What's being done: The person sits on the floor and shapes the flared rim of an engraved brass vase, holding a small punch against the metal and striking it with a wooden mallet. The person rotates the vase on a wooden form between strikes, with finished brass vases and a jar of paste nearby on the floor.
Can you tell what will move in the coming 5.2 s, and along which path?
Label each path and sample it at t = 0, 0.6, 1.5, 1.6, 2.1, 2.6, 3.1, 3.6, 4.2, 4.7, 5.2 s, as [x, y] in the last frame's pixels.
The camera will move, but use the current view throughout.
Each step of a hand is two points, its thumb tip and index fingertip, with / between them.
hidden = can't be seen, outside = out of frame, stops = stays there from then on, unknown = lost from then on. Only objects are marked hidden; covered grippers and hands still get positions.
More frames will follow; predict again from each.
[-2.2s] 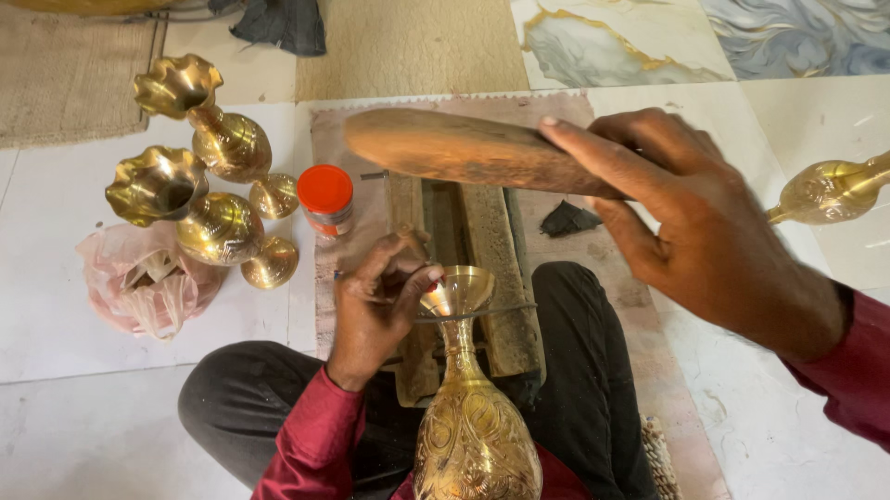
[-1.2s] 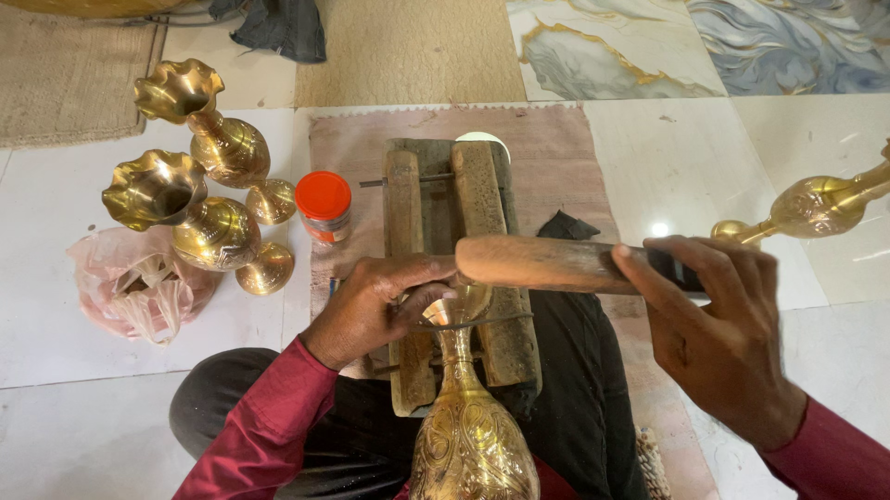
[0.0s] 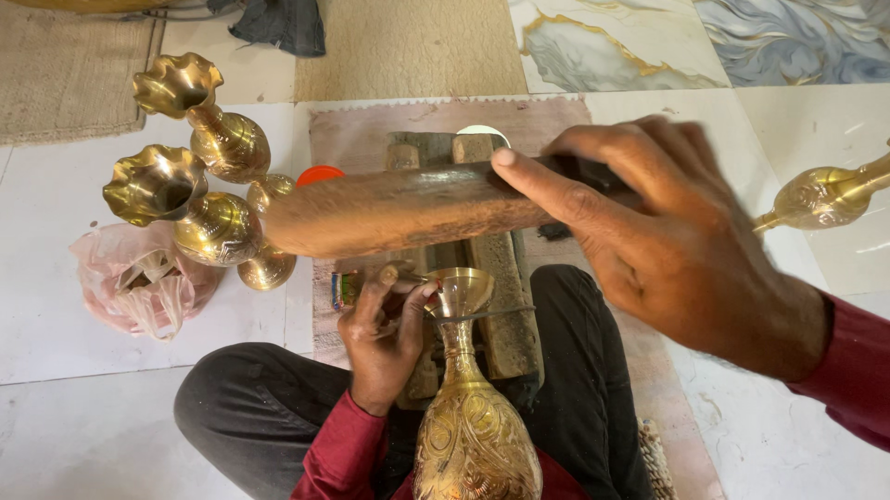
wooden mallet: [452, 201] [526, 223] [606, 251] [606, 262] [593, 256] [598, 257] [645, 274] [594, 294] [627, 278] [606, 285] [660, 301]
small metal punch: [400, 282] [429, 270] [471, 254] [483, 256] [485, 261] [484, 261] [482, 275] [489, 282] [507, 257] [512, 259] [510, 276]
engraved brass vase: [473, 424] [470, 424] [470, 407] [469, 401] [468, 400] [468, 405] stops
left hand: [424, 292]/[401, 262] [421, 299]/[401, 280] [456, 281]/[479, 243] [458, 277]/[493, 243] [457, 275]/[497, 245] [463, 282]/[498, 246] [461, 292]/[495, 263] [458, 296]/[496, 272] [481, 278]/[513, 244] [483, 274]/[517, 246] [481, 294]/[510, 262]
right hand: [573, 210]/[514, 170] [506, 250]/[435, 235] [624, 296]/[634, 231] [621, 304]/[635, 245] [637, 295]/[628, 248] [641, 308]/[637, 250] [637, 315]/[672, 265] [632, 339]/[630, 292] [632, 326]/[649, 287] [633, 340]/[640, 284] [628, 344]/[663, 299]

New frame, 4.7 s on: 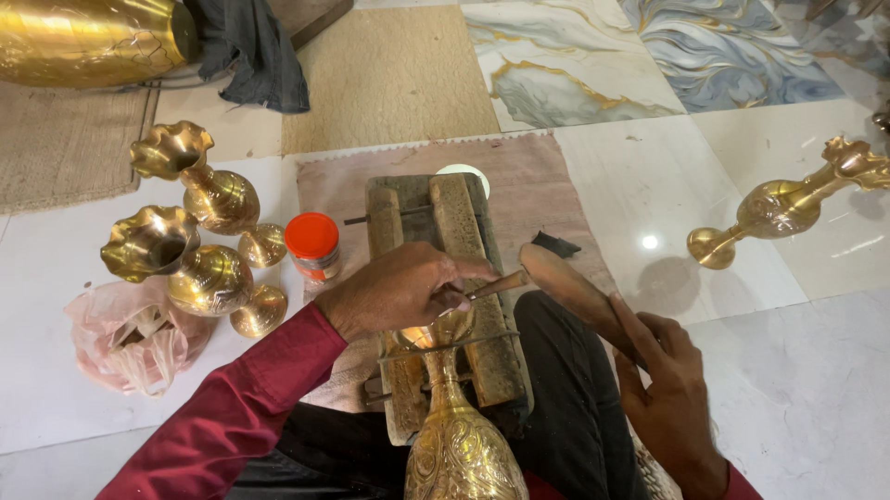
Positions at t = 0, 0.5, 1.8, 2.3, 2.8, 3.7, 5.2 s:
wooden mallet: [587, 306] [638, 317] [615, 332] [618, 339] [652, 343] [611, 344] [627, 359]
small metal punch: [494, 287] [494, 304] [511, 293] [515, 298] [517, 316] [524, 299] [529, 320]
left hand: [467, 304]/[498, 274] [466, 324]/[493, 290] [477, 311]/[516, 282] [482, 309]/[515, 294] [476, 318]/[522, 306] [491, 313]/[531, 291] [494, 331]/[534, 306]
right hand: [619, 357]/[618, 302] [614, 361]/[641, 315] [614, 372]/[632, 330] [609, 378]/[627, 343] [613, 388]/[653, 345] [592, 394]/[619, 353] [592, 400]/[630, 357]

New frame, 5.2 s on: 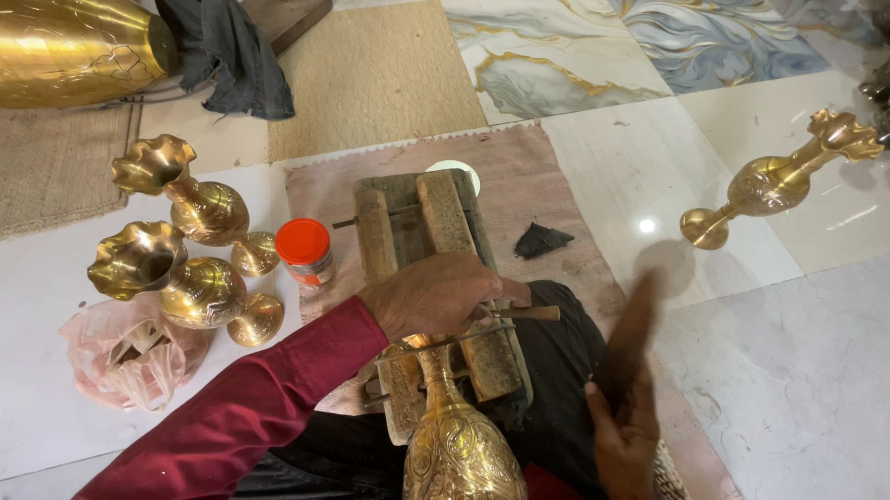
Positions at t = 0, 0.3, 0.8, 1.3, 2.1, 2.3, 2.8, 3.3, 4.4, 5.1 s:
wooden mallet: [626, 344] [591, 349] [594, 346] [592, 346] [590, 354] [588, 353] [617, 336] [590, 328] [589, 308] [656, 268]
small metal punch: [526, 312] [527, 311] [518, 260] [528, 303] [529, 308] [527, 304] [519, 299] [514, 293] [476, 291] [470, 290]
left hand: [491, 325]/[530, 298] [493, 328]/[528, 298] [503, 297]/[521, 253] [496, 323]/[528, 298] [490, 327]/[529, 298] [493, 325]/[530, 296] [482, 315]/[519, 287] [480, 312]/[515, 284] [450, 305]/[480, 279] [441, 309]/[476, 277]
right hand: [594, 388]/[629, 342] [587, 395]/[607, 348] [577, 400]/[600, 355] [576, 403]/[593, 363] [579, 404]/[602, 357] [582, 405]/[604, 357] [589, 390]/[618, 345] [603, 383]/[612, 332] [603, 358]/[614, 303] [614, 328]/[633, 287]

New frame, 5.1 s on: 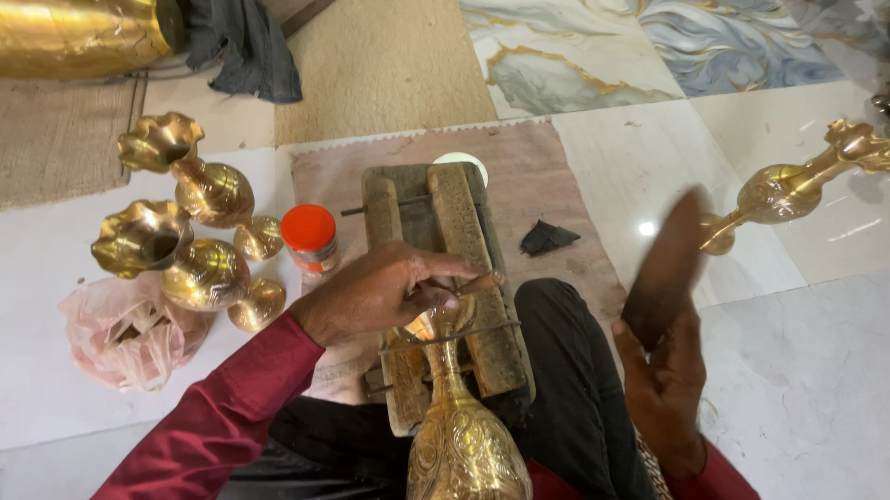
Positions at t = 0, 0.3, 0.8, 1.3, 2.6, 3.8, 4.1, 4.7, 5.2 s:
wooden mallet: [663, 271] [572, 290] [526, 216] [528, 147] [547, 200] [548, 218] [575, 224] [627, 203] [637, 210]
small metal punch: [476, 285] [431, 253] [418, 269] [424, 262] [454, 256] [456, 257] [474, 260] [483, 256] [488, 259]
left hand: [446, 302]/[483, 272] [435, 278]/[439, 245] [422, 299]/[422, 253] [422, 295]/[424, 252] [443, 290]/[452, 239] [442, 289]/[458, 239] [461, 294]/[481, 242] [467, 288]/[487, 233] [471, 291]/[494, 239]
right hand: [618, 329]/[639, 289] [603, 337]/[602, 280] [582, 254]/[558, 194] [559, 210]/[546, 137] [597, 241]/[580, 176] [609, 244]/[578, 193] [606, 268]/[598, 208] [615, 259]/[620, 203] [622, 262]/[630, 213]

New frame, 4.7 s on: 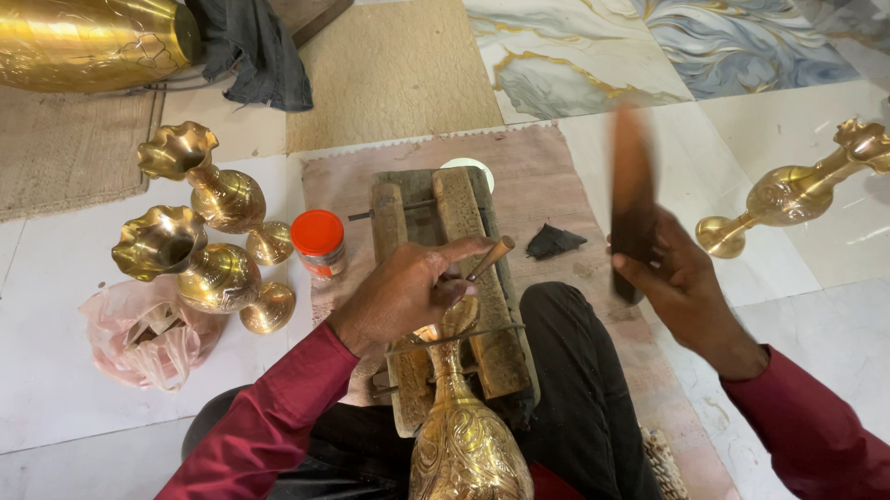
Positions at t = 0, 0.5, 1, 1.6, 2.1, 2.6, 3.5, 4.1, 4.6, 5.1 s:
wooden mallet: [631, 206] [643, 213] [593, 260] [621, 253] [603, 264] [603, 273] [589, 293] [579, 232] [557, 243] [550, 260]
small metal punch: [488, 260] [493, 262] [496, 263] [509, 264] [512, 261] [513, 266] [465, 266] [449, 296] [451, 301] [457, 306]
left hand: [472, 291]/[492, 236] [476, 294]/[499, 242] [475, 290]/[502, 243] [496, 296]/[515, 246] [488, 293]/[519, 247] [499, 293]/[527, 248] [463, 292]/[473, 251] [452, 312]/[453, 277] [449, 314]/[452, 280] [451, 318]/[459, 290]
right hand: [621, 262]/[625, 206] [627, 265]/[635, 216] [628, 302]/[617, 242] [624, 301]/[634, 240] [619, 300]/[624, 250] [615, 313]/[623, 264] [600, 343]/[612, 288] [621, 285]/[617, 216] [613, 286]/[604, 221] [610, 291]/[592, 236]

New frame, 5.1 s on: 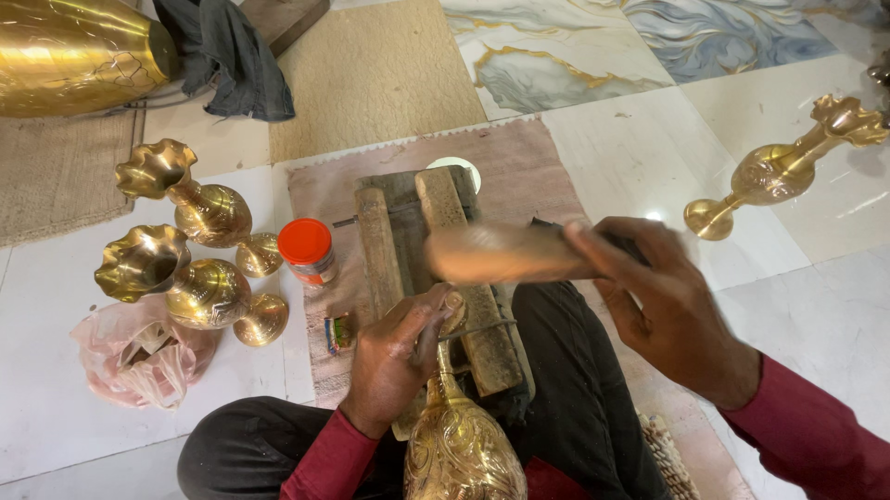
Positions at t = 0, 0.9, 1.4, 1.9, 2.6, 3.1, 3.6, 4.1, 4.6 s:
wooden mallet: [535, 254] [564, 262] [567, 262] [557, 266] [530, 201] [541, 199] [524, 220] [539, 223] [566, 227]
small metal punch: [448, 306] [451, 301] [453, 299] [402, 282] [419, 294] [423, 296] [421, 294] [427, 297] [430, 296]
left hand: [442, 318]/[448, 290] [436, 317]/[447, 282] [434, 319]/[448, 280] [426, 294]/[418, 291] [430, 312]/[423, 280] [434, 314]/[425, 283] stops
right hand: [597, 281]/[575, 228] [613, 293]/[605, 235] [615, 293]/[603, 235] [620, 297]/[592, 247] [581, 256]/[568, 183] [580, 244]/[570, 171] [569, 254]/[559, 186] [586, 262]/[572, 194] [600, 266]/[595, 199]

